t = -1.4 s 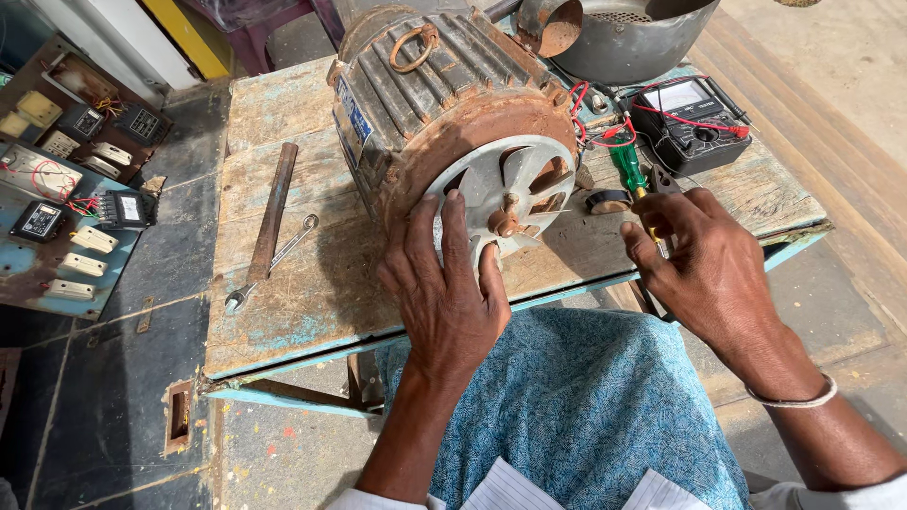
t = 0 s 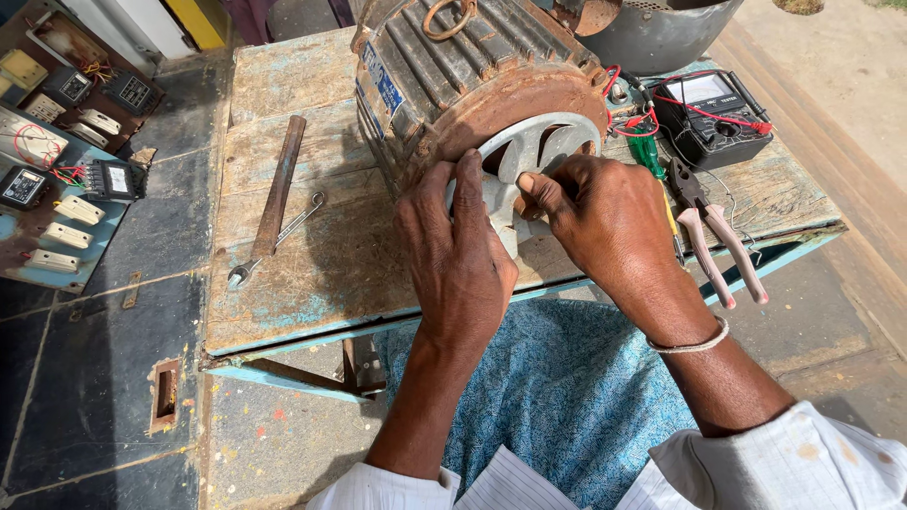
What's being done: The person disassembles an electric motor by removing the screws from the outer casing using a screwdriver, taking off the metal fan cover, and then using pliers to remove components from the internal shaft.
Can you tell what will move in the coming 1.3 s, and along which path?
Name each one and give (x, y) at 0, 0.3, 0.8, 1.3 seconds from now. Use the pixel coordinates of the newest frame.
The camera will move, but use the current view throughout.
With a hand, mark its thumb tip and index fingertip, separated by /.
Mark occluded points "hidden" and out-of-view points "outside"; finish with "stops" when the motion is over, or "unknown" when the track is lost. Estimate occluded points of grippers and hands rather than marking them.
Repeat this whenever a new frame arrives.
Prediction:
left hand: (484, 214)/(473, 154) (483, 215)/(471, 155) (482, 220)/(475, 152) (460, 209)/(455, 180)
right hand: (529, 178)/(540, 190) (527, 181)/(546, 189) (532, 185)/(546, 199) (581, 170)/(606, 137)

